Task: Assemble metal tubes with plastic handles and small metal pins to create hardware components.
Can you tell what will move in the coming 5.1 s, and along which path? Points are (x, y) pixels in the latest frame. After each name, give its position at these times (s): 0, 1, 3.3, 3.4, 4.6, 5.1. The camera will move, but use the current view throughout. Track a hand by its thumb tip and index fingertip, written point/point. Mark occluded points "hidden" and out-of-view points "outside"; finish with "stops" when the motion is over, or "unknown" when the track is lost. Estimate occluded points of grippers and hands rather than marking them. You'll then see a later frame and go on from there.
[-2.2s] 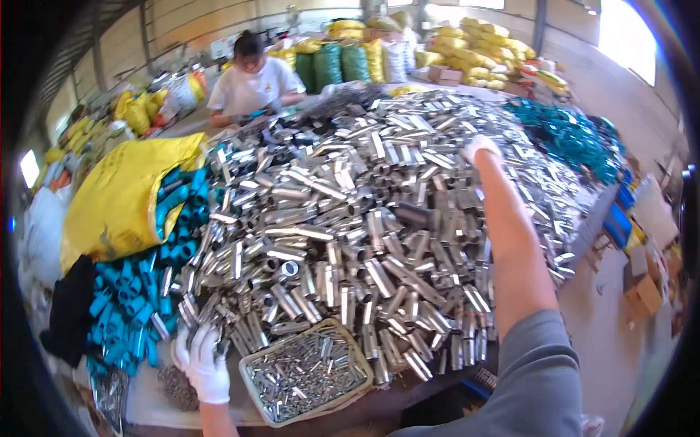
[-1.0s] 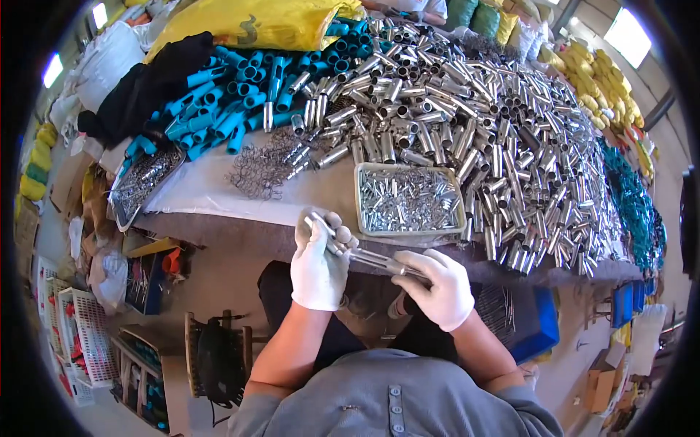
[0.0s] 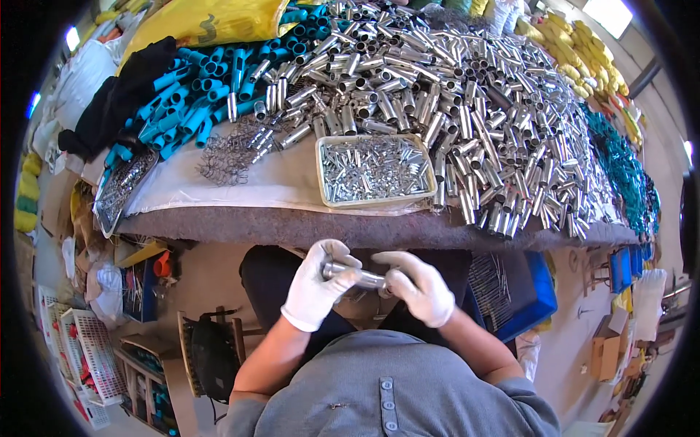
wide steel tube: (348, 274) (385, 303) (386, 298) (386, 299) (351, 311) (355, 316)
slotted steel tube: (375, 282) (407, 275) (408, 273) (409, 273) (394, 299) (401, 301)
thin metal rod: hidden hidden (483, 294) (481, 295) (422, 291) (425, 294)
left hand: (357, 272)/(346, 258) (396, 276)/(409, 274) (400, 281)/(403, 271) (400, 282)/(404, 271) (378, 302)/(392, 295) (384, 304)/(397, 299)
right hand: (389, 274)/(379, 257) (425, 262)/(408, 254) (489, 289)/(485, 285) (487, 289)/(483, 286) (439, 293)/(432, 287) (432, 297)/(425, 291)

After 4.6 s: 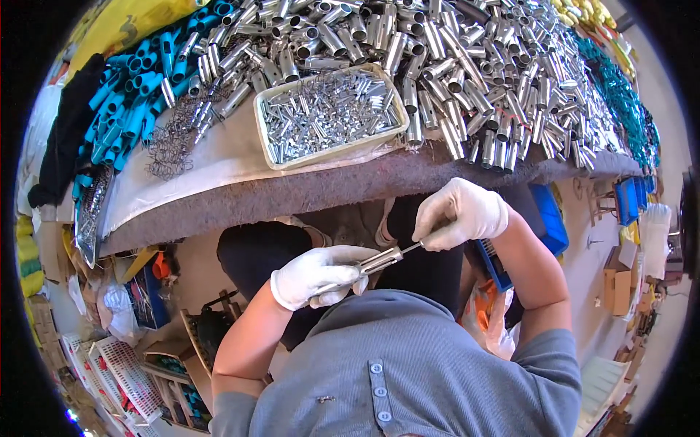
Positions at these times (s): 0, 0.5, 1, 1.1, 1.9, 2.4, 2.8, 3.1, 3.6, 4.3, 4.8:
wide steel tube: (331, 284) (337, 288) (344, 291) (351, 290) (342, 285) (335, 288) (298, 277) (289, 271) (276, 262) (262, 250) (236, 248)
slotted steel tube: (378, 262) (388, 264) (387, 263) (389, 262) (376, 255) (360, 250) (311, 230) (297, 223) (274, 212) (272, 204) (238, 206)
thin metal rod: (411, 248) (415, 251) (404, 254) (405, 253) hidden hidden (318, 204) (301, 198) (274, 188) hidden hidden
wide wire spring: hidden hidden hidden hidden hidden hidden hidden hidden hidden (272, 166) (239, 184)
left hand: (359, 270)/(378, 256) (366, 272)/(384, 260) (370, 270)/(393, 258) (377, 273)/(394, 255) (360, 269)/(384, 254) (339, 264)/(366, 244) (301, 253)/(312, 226) (286, 248)/(299, 221) (267, 239)/(276, 214) (253, 226)/(273, 203) (231, 231)/(242, 226)
right hand: (431, 249)/(422, 242) (424, 255)/(414, 248) (416, 258)/(413, 250) (416, 257)/(414, 250) (395, 237)/(387, 237) (374, 212)/(365, 220) (340, 76)/(338, 52) (328, 44)/(338, 44) (237, 58)/(236, 33) (272, 148)/(266, 139) (194, 105)/(200, 105)

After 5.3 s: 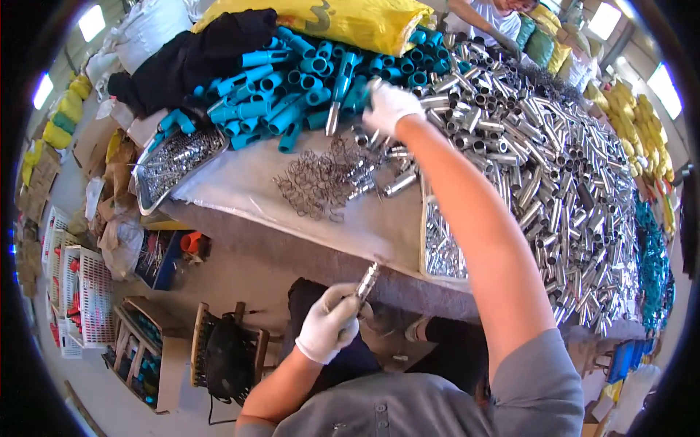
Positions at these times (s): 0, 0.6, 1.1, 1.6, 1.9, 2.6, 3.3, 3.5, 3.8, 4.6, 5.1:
wide steel tube: (352, 305) (387, 349) (392, 356) (389, 367) hidden hidden hidden hidden hidden hidden hidden
slotted steel tube: (367, 282) (420, 314) (460, 337) (444, 348) (435, 354) (411, 300) hidden hidden hidden hidden hidden
teal slotted plastic sleeve: hidden (447, 315) (443, 341) (426, 361) (419, 360) (406, 306) (419, 307) (420, 318) (418, 321) (368, 277) (376, 284)
left hand: (354, 299)/(361, 292) (398, 336)/(414, 328) (415, 332)/(426, 338) (420, 339)/(424, 353) (424, 345)/(427, 344) (389, 302)/(404, 305) (412, 315)/(418, 298) (414, 332)/(413, 312) (409, 333)/(413, 316) (351, 279)/(368, 286) (360, 291)/(378, 280)
right hand: (370, 110)/(375, 98) (453, 317)/(447, 297) (465, 316)/(454, 329) (452, 345)/(445, 348) (446, 328)/(430, 326) (463, 251)/(465, 246) (423, 331)/(427, 322) (421, 333)/(425, 317) (424, 333)/(419, 313) (391, 187)/(391, 174) (380, 284)/(399, 246)

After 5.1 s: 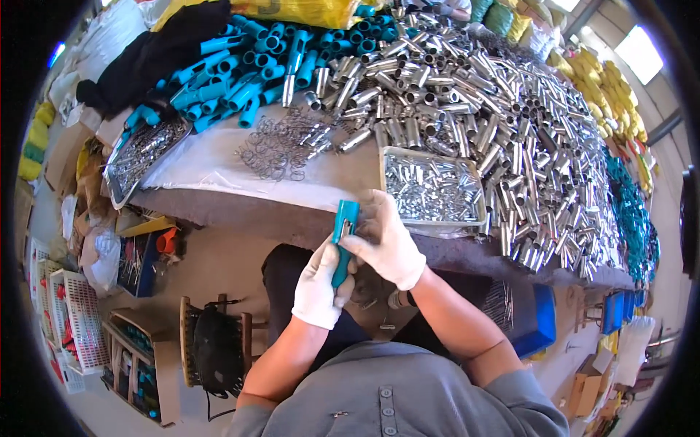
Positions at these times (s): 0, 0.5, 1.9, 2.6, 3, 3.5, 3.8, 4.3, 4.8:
wide steel tube: hidden (359, 323) hidden (373, 310) (377, 321) (379, 325) (392, 305) (381, 293) hidden
teal slotted plastic sleeve: (343, 237) (357, 257) (383, 245) (375, 241) (401, 241) (408, 256) (395, 238) (369, 223) (398, 262)
black grip sleeve: (548, 139) (548, 139) (548, 139) (548, 139) (548, 139) (548, 139) (548, 139) (519, 174) (454, 241)
left hand: (328, 244)/(346, 234) (351, 261)/(360, 260) (391, 257)/(377, 235) (354, 235)/(388, 243) (382, 234)/(420, 254) (392, 242)/(433, 250) (378, 234)/(405, 241) (350, 217)/(376, 237) (396, 280)/(383, 256)
right hand: (347, 235)/(361, 196) (434, 214)/(434, 197) (396, 253)/(394, 257) (440, 205)/(441, 199) (414, 257)/(416, 251) (422, 268)/(412, 264) (393, 302)/(388, 277) (521, 149)/(530, 134) (448, 263)/(437, 235)

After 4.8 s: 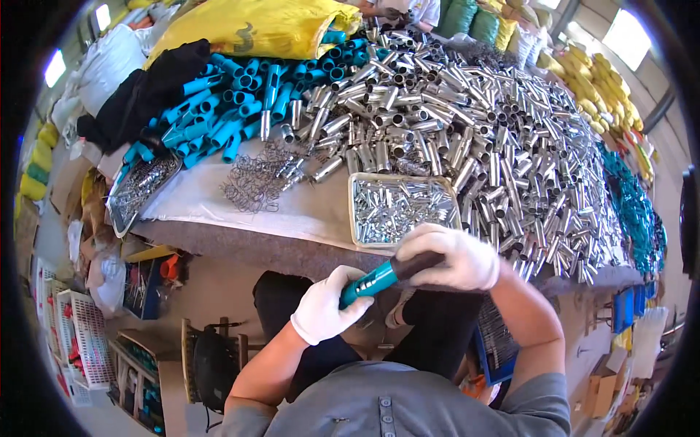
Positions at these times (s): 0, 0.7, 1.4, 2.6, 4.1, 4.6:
teal slotted plastic sleeve: (370, 284) (306, 273) (357, 236) (334, 142) (361, 384) (353, 333)
black grip sleeve: (417, 263) (306, 269) (360, 231) (335, 130) (383, 382) (374, 329)
teal pistol-grip handle: hidden hidden hidden (350, 92) (432, 347) (438, 325)
left hand: (371, 301)/(359, 279) (331, 289)/(315, 274) (371, 262)/(358, 214) (356, 148)/(332, 125) (368, 405)/(376, 398) (362, 338)/(364, 319)
right hand: (418, 284)/(404, 257) (315, 122)/(317, 102) (407, 215)/(385, 176) (360, 111)/(349, 74) (433, 369)/(421, 364) (467, 351)/(457, 330)

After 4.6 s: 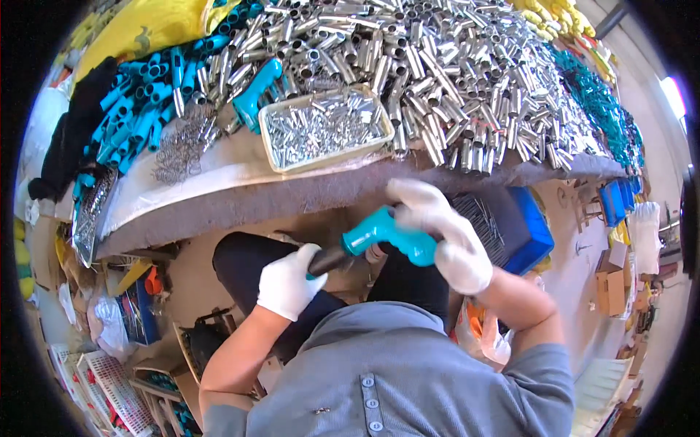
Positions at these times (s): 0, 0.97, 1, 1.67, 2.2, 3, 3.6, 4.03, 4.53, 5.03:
wide steel tube: hidden hidden hidden hidden (227, 151) (305, 169) (307, 180) (323, 189) (364, 201) (348, 211)
teal slotted plastic sleeve: (312, 271) (338, 286) (337, 287) (329, 268) (277, 175) (317, 210) (321, 221) (333, 231) (341, 224) (319, 234)
black grip sleeve: (329, 260) (356, 280) (355, 279) (347, 260) (327, 203) (330, 251) (335, 258) (341, 265) hidden hidden
teal pistol-grip handle: (392, 233) (410, 253) (410, 252) (399, 243) (384, 224) (353, 290) (355, 287) (352, 291) hidden hidden
left hand: (325, 274)/(318, 253) (345, 283)/(340, 260) (353, 293)/(350, 268) (340, 274)/(341, 252) (286, 198)/(218, 160) (302, 200)/(323, 187) (306, 205)/(324, 192) (319, 212)/(339, 202) (356, 228)/(357, 206) (339, 236)/(342, 213)
right hand: (427, 252)/(403, 227) (423, 188)/(399, 164) (425, 165)/(407, 142) (394, 223)/(382, 183) (368, 248)/(366, 206) (418, 129)/(410, 126) (420, 115)/(421, 114) (417, 125)/(412, 120) (407, 165)/(393, 146) (377, 195)/(364, 184)

